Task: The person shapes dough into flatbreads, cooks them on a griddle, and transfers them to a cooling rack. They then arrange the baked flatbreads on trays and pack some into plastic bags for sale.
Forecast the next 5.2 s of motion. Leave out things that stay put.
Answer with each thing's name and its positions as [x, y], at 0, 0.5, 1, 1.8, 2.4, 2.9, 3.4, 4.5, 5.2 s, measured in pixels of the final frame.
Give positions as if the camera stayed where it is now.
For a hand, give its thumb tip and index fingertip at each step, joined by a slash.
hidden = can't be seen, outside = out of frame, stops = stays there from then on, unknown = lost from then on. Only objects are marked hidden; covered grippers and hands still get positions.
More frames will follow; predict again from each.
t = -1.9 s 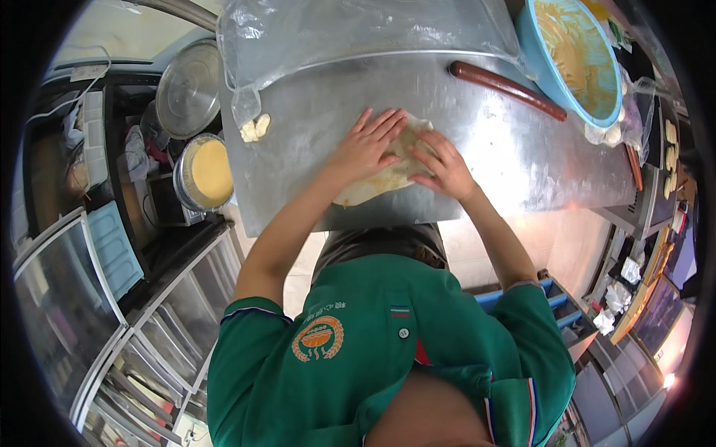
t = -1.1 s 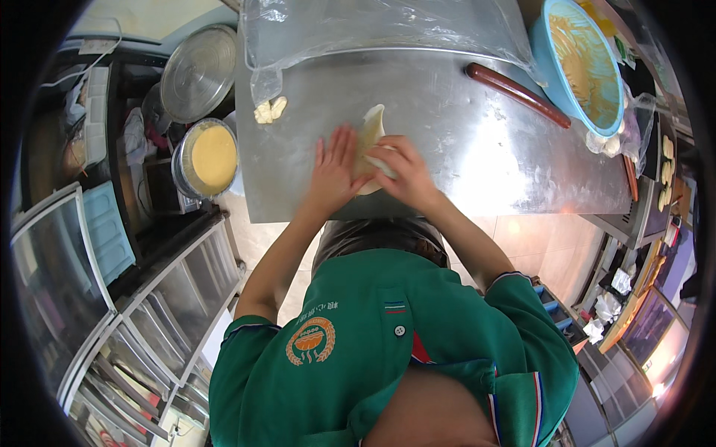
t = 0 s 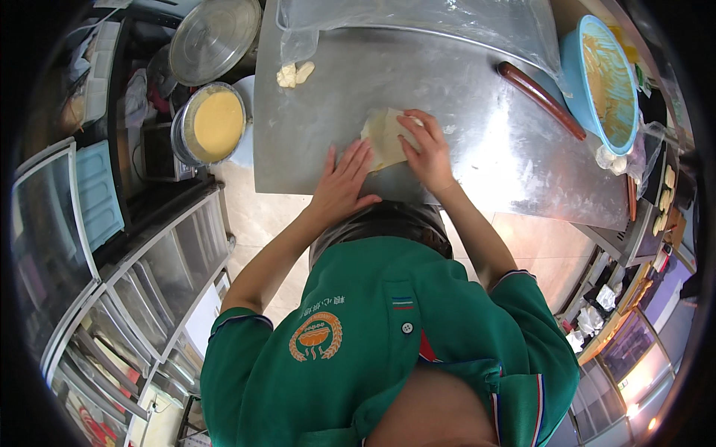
white dough piece: [387, 139] [383, 141] [375, 173] [427, 128] [434, 137] [442, 133] [449, 139] [537, 175] [516, 153]
left hand: [376, 199]/[370, 154] [374, 201]/[371, 155] [372, 186]/[389, 151] [392, 119]/[398, 108] [427, 137]/[431, 132] [439, 137]/[435, 132] [446, 129]/[454, 112] [523, 192]/[539, 159] [503, 170]/[514, 158]
right hand: [398, 142]/[399, 118] [394, 144]/[394, 118] [417, 151]/[414, 135] [454, 143]/[456, 132] [449, 145]/[444, 137] [449, 145]/[454, 142] [456, 135]/[456, 128] [544, 166]/[534, 155] [510, 177]/[520, 160]

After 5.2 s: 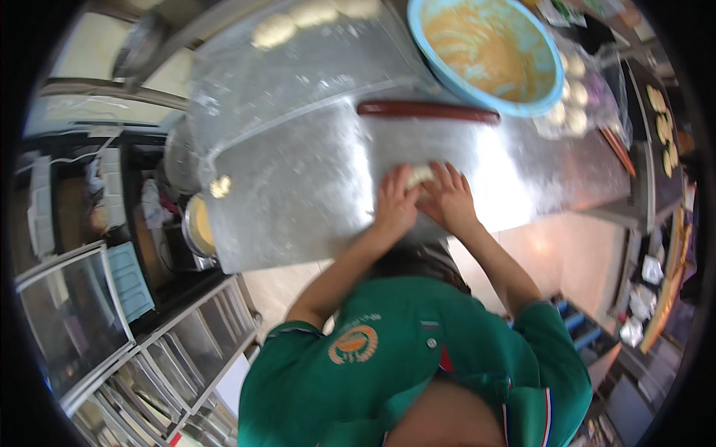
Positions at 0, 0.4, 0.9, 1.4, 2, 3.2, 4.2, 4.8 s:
white dough piece: [420, 178] [415, 180] [526, 164] [594, 158] [610, 159] hidden hidden hidden
clear plastic cover sheet: [582, 95] [582, 95] [582, 95] [582, 95] [553, 92] [580, 86] [608, 116] [608, 116]
left hand: [412, 201]/[419, 184] [376, 188]/[368, 160] [459, 200]/[461, 165] [552, 154]/[554, 140] [521, 21]/[518, 10] [543, 35]/[531, 20] [662, 265]/[657, 265] [669, 255]/[665, 268]
right hand: [423, 205]/[425, 183] [412, 202]/[418, 180] [447, 162]/[426, 162] [591, 155]/[599, 149] [616, 148]/[605, 145] [596, 107]/[599, 90] [630, 270]/[628, 270] [649, 274]/[656, 272]

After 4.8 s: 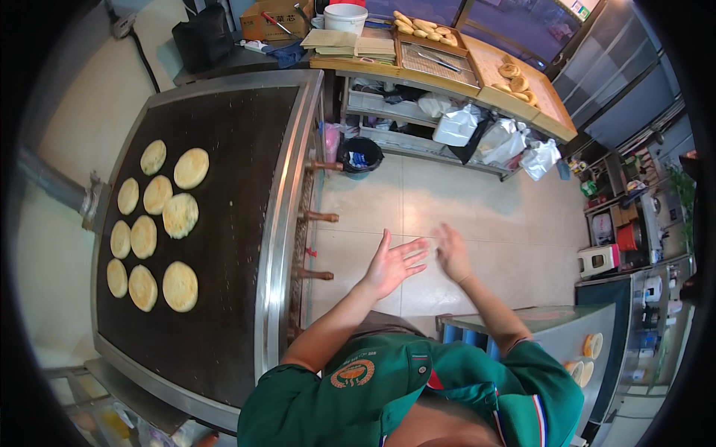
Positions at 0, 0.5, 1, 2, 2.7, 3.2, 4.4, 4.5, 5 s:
metal tongs: [436, 59] [436, 59] [429, 61] [207, 275] [336, 321] [283, 227] [226, 283] [296, 307] [361, 251]
wire oven rack with wooden handle: [313, 274] [313, 274] [313, 274] [306, 323] [367, 326] [368, 328] [365, 322] [359, 325] [359, 331]
large round flatbread: [180, 286] [180, 286] [180, 286] [176, 287] [313, 332] [301, 329] [289, 324] [289, 329] [288, 330]
round golden flatbread: [143, 236] [143, 236] [143, 236] [143, 236] [143, 236] [143, 236] [180, 283] [271, 316] [326, 331]
left hand: [391, 238]/[424, 244] [364, 259]/[355, 261] [394, 279]/[388, 288] [346, 324]/[351, 331] [462, 325]/[462, 328] [461, 326]/[455, 333] [451, 320]/[451, 324] [448, 321]/[450, 323] [447, 324]/[447, 328]
right hand: [433, 255]/[434, 235] [403, 96]/[402, 83] [436, 69]/[440, 66] [204, 258]/[212, 260] [345, 303]/[348, 306] [306, 192]/[310, 199] [240, 250]/[240, 256] [314, 272]/[312, 276] [367, 225]/[371, 226]

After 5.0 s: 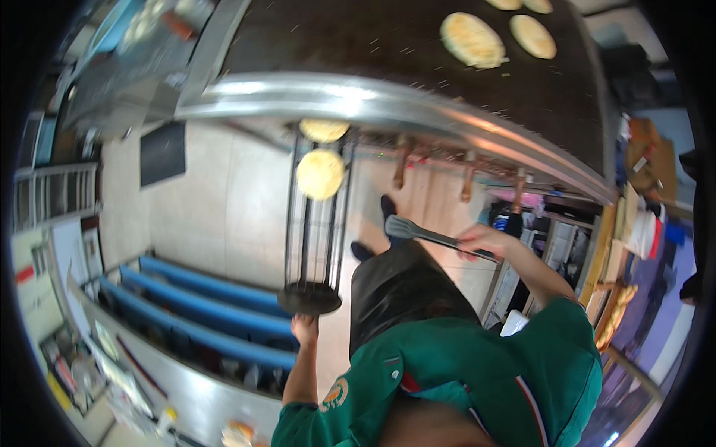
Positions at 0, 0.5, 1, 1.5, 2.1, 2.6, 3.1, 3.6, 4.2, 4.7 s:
metal tongs: [440, 238] [544, 68] [348, 192] [544, 176] [552, 31] [535, 151] [420, 180] [542, 119] [423, 204] [548, 93]
wire oven rack with wooden handle: [318, 212] [317, 208] [321, 185] [326, 151] [329, 152] stops
wire oven rack with wooden handle: [401, 162] [401, 162] [401, 162] [401, 162] [401, 162] [397, 167] [373, 232] [377, 225] stops
round golden flatbread: [320, 173] [318, 157] [331, 121] hidden hidden hidden hidden hidden hidden hidden
large scallion flatbread: [472, 40] [472, 40] [472, 40] [472, 40] [472, 40] [472, 40] [472, 40] [472, 40] [398, 182] [380, 169]
round golden flatbread: [533, 36] [532, 24] [318, 164] hidden hidden hidden hidden hidden hidden hidden
small scallion flatbread: [537, 3] [537, 3] [537, 3] [537, 3] [538, 0] [516, 123] [402, 152] [392, 131] [395, 122] hidden
left hand: [317, 314]/[312, 313] [319, 301]/[304, 298] [321, 263]/[314, 264] [321, 200]/[312, 205] [347, 168]/[327, 154] [388, 219]/[381, 226] [362, 346]/[363, 349] [362, 340]/[362, 341] [372, 331]/[370, 336] [370, 320]/[368, 326]
right hand: [460, 242]/[457, 246] [547, 74]/[536, 74] [360, 208]/[357, 212] [563, 202]/[550, 204] [557, 34]/[551, 40] [548, 183]/[533, 177] [429, 196]/[424, 201] [553, 123]/[543, 130] [434, 218]/[431, 222] [564, 106]/[556, 114]

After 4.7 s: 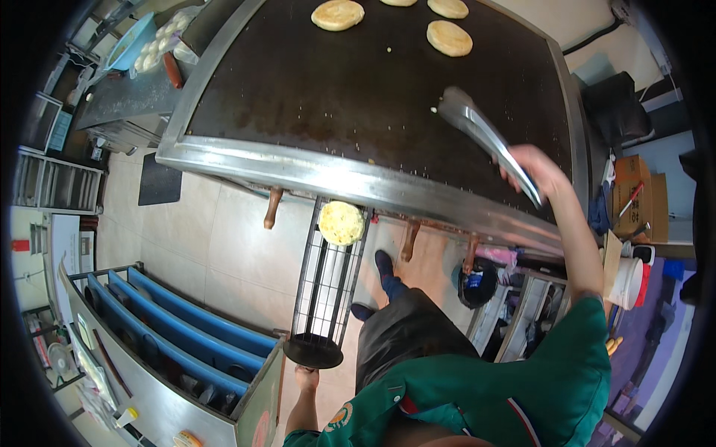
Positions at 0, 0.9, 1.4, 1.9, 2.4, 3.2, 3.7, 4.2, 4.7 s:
metal tongs: [492, 143] [375, 266] [387, 50] [452, 30] [414, 16] [467, 26] [460, 265] [442, 266] [505, 180]
wire oven rack with wooden handle: [329, 274] [330, 253] [339, 230] [341, 228] stops
wire oven rack with wooden handle: [409, 240] [409, 240] [409, 240] [409, 240] [409, 240] [396, 258] [389, 267] [381, 290] [377, 284]
round golden flatbread: [337, 15] [337, 15] [337, 15] [452, 118] [480, 145] [480, 145] [480, 145] [480, 145] [475, 134]
round golden flatbread: [398, 1] [398, 1] [398, 1] [398, 1] [380, 91] [366, 131] stops
round golden flatbread: [447, 6] [447, 6] [447, 6] [447, 6] [447, 6] outside [437, 248] [410, 192] [408, 189]
round golden flatbread: [449, 38] [337, 228] hidden hidden hidden hidden hidden hidden hidden
left hand: [319, 363]/[316, 369] [326, 325]/[319, 331] [338, 269]/[329, 275] [346, 231]/[337, 230] [389, 239]/[372, 227] [412, 245]/[405, 245] [388, 336]/[378, 339] [359, 392]/[356, 393] [338, 386]/[343, 382]
right hand: [510, 155]/[502, 166] [395, 282]/[395, 288] [393, 52]/[392, 64] [458, 26]/[454, 38] [420, 12]/[417, 23] [469, 26]/[467, 33] [484, 284]/[477, 280] [454, 279]/[452, 284] [510, 186]/[504, 193]

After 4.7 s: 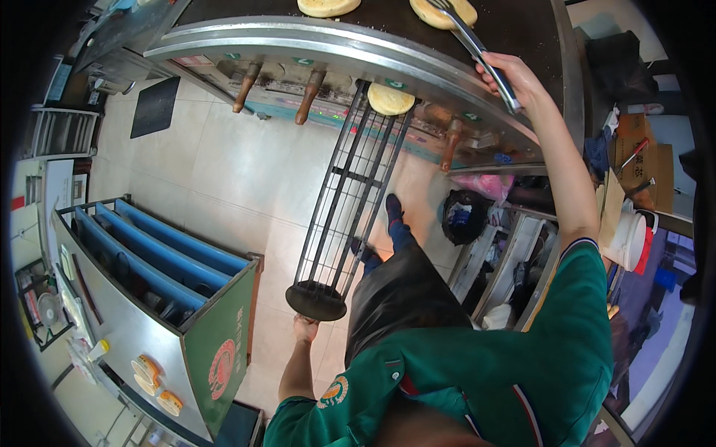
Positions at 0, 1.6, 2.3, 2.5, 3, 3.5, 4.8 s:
metal tongs: [478, 53] [398, 157] [417, 0] [388, 65] [426, 199] [545, 257] [555, 338]
wire oven rack with wooden handle: [349, 190] [361, 176] [363, 171] [364, 171] [370, 147] [371, 117] hidden
round golden flatbread: [443, 10] [387, 100] hidden hidden hidden hidden hidden
round golden flatbread: hidden hidden hidden [357, 39] [348, 129] hidden hidden
round golden flatbread: [329, 4] [371, 128] [376, 130] [380, 123] hidden hidden hidden
blue striped towel: hidden hidden hidden hidden hidden [617, 176] [607, 144]
left hand: [301, 309]/[306, 305] [342, 272]/[338, 279] [347, 264]/[339, 264] [353, 258]/[342, 261] [347, 208]/[338, 218] [354, 122]/[342, 129] [618, 119]/[613, 116]
right hand: [484, 58]/[479, 68] [412, 173]/[408, 176] outside/[401, 2] [431, 104]/[421, 106] [441, 224]/[437, 221] [531, 279]/[543, 280] [566, 292]/[580, 292]

